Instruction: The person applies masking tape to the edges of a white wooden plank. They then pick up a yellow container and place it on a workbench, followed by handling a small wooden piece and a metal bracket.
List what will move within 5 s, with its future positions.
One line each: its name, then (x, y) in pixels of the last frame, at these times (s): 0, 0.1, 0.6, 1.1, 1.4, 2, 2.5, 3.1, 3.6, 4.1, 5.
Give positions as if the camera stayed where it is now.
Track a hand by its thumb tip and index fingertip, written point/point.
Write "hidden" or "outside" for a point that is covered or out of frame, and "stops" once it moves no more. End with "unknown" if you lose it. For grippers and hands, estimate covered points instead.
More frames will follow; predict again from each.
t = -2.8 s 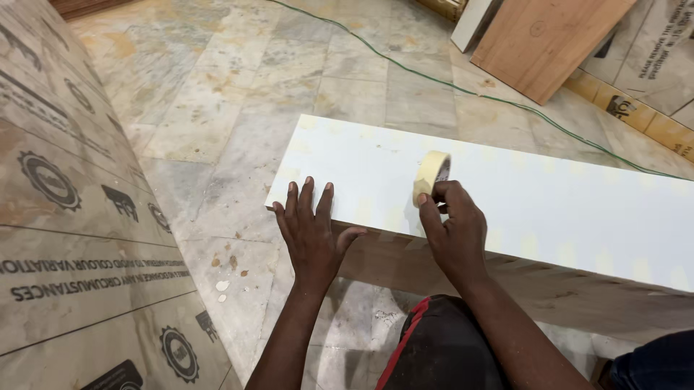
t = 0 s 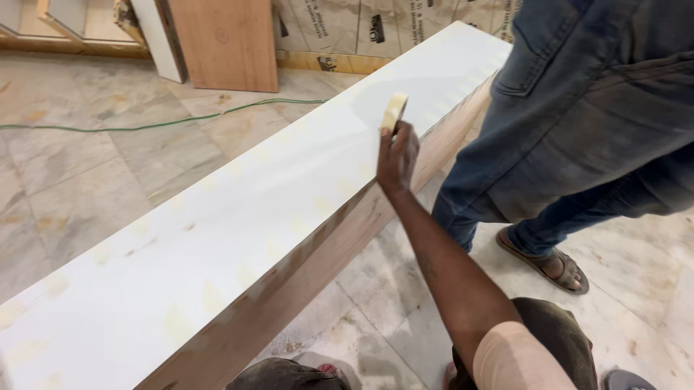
masking tape roll: (395, 114) (399, 110) (274, 200) outside outside outside outside outside outside outside outside
long white-topped wooden plank: (291, 211) (301, 210) (183, 276) outside stops
left hand: (118, 368)/(111, 360) (115, 371)/(108, 363) outside outside outside outside outside outside outside outside outside
right hand: (386, 130)/(392, 129) (389, 126)/(398, 125) (285, 200)/(285, 201) outside outside outside outside outside outside outside outside

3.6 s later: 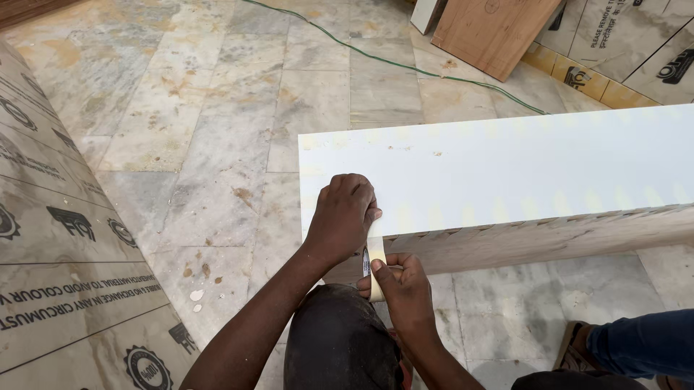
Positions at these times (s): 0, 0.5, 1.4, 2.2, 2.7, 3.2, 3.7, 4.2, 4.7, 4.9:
masking tape roll: (374, 271) (372, 274) (367, 277) (368, 277) (369, 278) (366, 280) (367, 281) (367, 284) (364, 283) (362, 293)
left hand: (378, 214)/(370, 207) (379, 215)/(375, 183) (384, 206)/(386, 173) (379, 247)/(363, 202) (372, 247)/(367, 201) (371, 249)/(367, 202) (376, 247)/(365, 201) (372, 249)/(368, 201) stops
right hand: (375, 261)/(381, 262) (375, 262)/(380, 249) (375, 258)/(366, 260) (374, 251)/(365, 258) (373, 252)/(363, 255) (372, 253)/(365, 259) (374, 253)/(366, 258) (375, 255)/(371, 257) (375, 252)/(369, 256) (368, 265)/(361, 268)

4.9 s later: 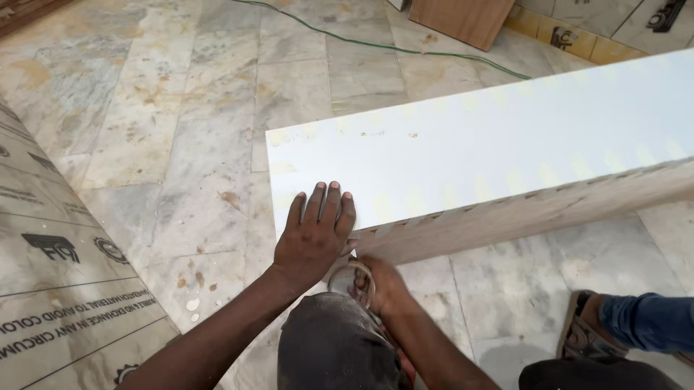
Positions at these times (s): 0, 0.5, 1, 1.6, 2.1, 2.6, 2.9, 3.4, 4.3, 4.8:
masking tape roll: (354, 284) (367, 286) (450, 264) (363, 285) (322, 278) (314, 285) (319, 283) (321, 287) (322, 288) (324, 292)
left hand: (354, 242)/(346, 194) (333, 217)/(370, 215) (347, 230)/(353, 192) (335, 230)/(360, 214) (325, 268)/(314, 259) (297, 225)/(283, 229) (309, 204)/(297, 210) (316, 206)/(305, 209) (317, 209)/(306, 207) (317, 206)/(283, 164)
right hand: (358, 256)/(351, 259) (372, 267)/(367, 273) (461, 249)/(460, 241) (357, 280)/(365, 245) (313, 295)/(316, 245) (316, 289)/(331, 246) (318, 291)/(324, 253) stops

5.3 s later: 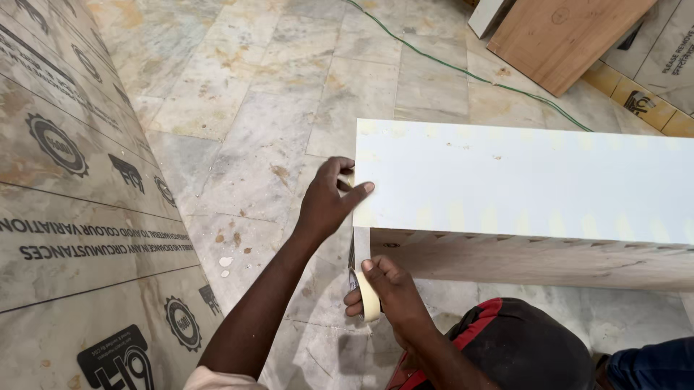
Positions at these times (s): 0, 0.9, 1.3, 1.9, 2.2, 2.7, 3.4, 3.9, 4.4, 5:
left hand: (372, 188)/(350, 166) (376, 251)/(378, 216) (377, 256)/(370, 200) (378, 257)/(372, 198) (380, 255)/(371, 199) (380, 257)/(373, 194) (346, 257)/(339, 252) (349, 259)/(346, 239) (344, 259)/(339, 242) (346, 259)/(344, 245)
right hand: (366, 260)/(358, 274) (367, 255)/(359, 269) (367, 256)/(355, 259) (373, 257)/(362, 260) (372, 256)/(363, 261) (360, 300)/(360, 302) (365, 316)/(362, 319) (364, 315)/(362, 319) (363, 313)/(362, 317) (359, 294)/(359, 298)

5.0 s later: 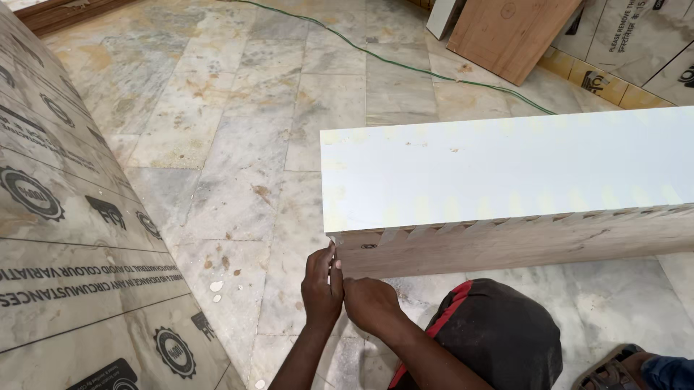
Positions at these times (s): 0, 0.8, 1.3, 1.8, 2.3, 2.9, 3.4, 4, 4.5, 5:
masking tape roll: hidden (361, 272) (375, 267) (371, 268) (370, 267) (370, 270) (372, 282) (374, 278) (371, 279) (370, 283)
left hand: (336, 262)/(333, 248) (362, 257)/(357, 250) (372, 218)/(365, 219) (377, 203)/(369, 205) (377, 199)/(369, 201) (376, 200)/(369, 200) (376, 198)/(371, 154) (379, 228)/(373, 191) (375, 242)/(319, 191) (379, 243)/(342, 205)
right hand: (353, 294)/(355, 298) (365, 272)/(362, 237) (373, 259)/(378, 242) (376, 258)/(375, 246) (375, 257)/(375, 245) (374, 256)/(374, 243) (372, 255)/(364, 261) (372, 252)/(362, 259) stops

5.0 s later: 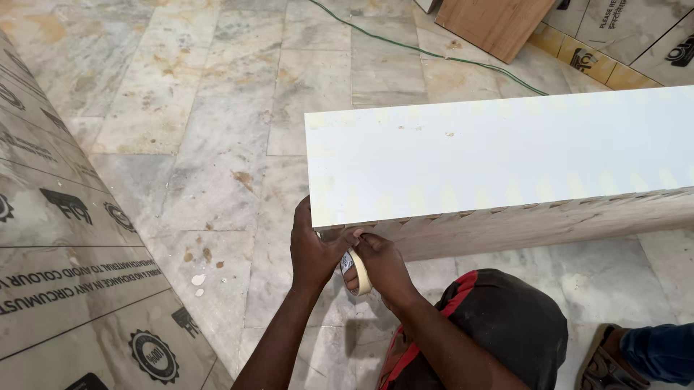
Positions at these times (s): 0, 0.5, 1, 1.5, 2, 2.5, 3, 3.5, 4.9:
masking tape roll: (355, 271) (349, 272) (346, 275) (347, 277) (344, 278) (330, 299) (334, 240) (358, 218) hidden
left hand: (361, 230)/(319, 193) (358, 230)/(316, 194) (355, 239)/(309, 199) (354, 241)/(317, 210) (355, 243)/(314, 210) (304, 259)/(294, 246) (322, 233)/(302, 209) (375, 239)/(346, 191) unknown
right hand: (355, 235)/(346, 247) (352, 238)/(345, 250) (353, 241)/(346, 247) (353, 244)/(345, 247) (355, 247)/(346, 253) (318, 288)/(321, 275) (342, 258)/(336, 215) (381, 251)/(372, 223) outside

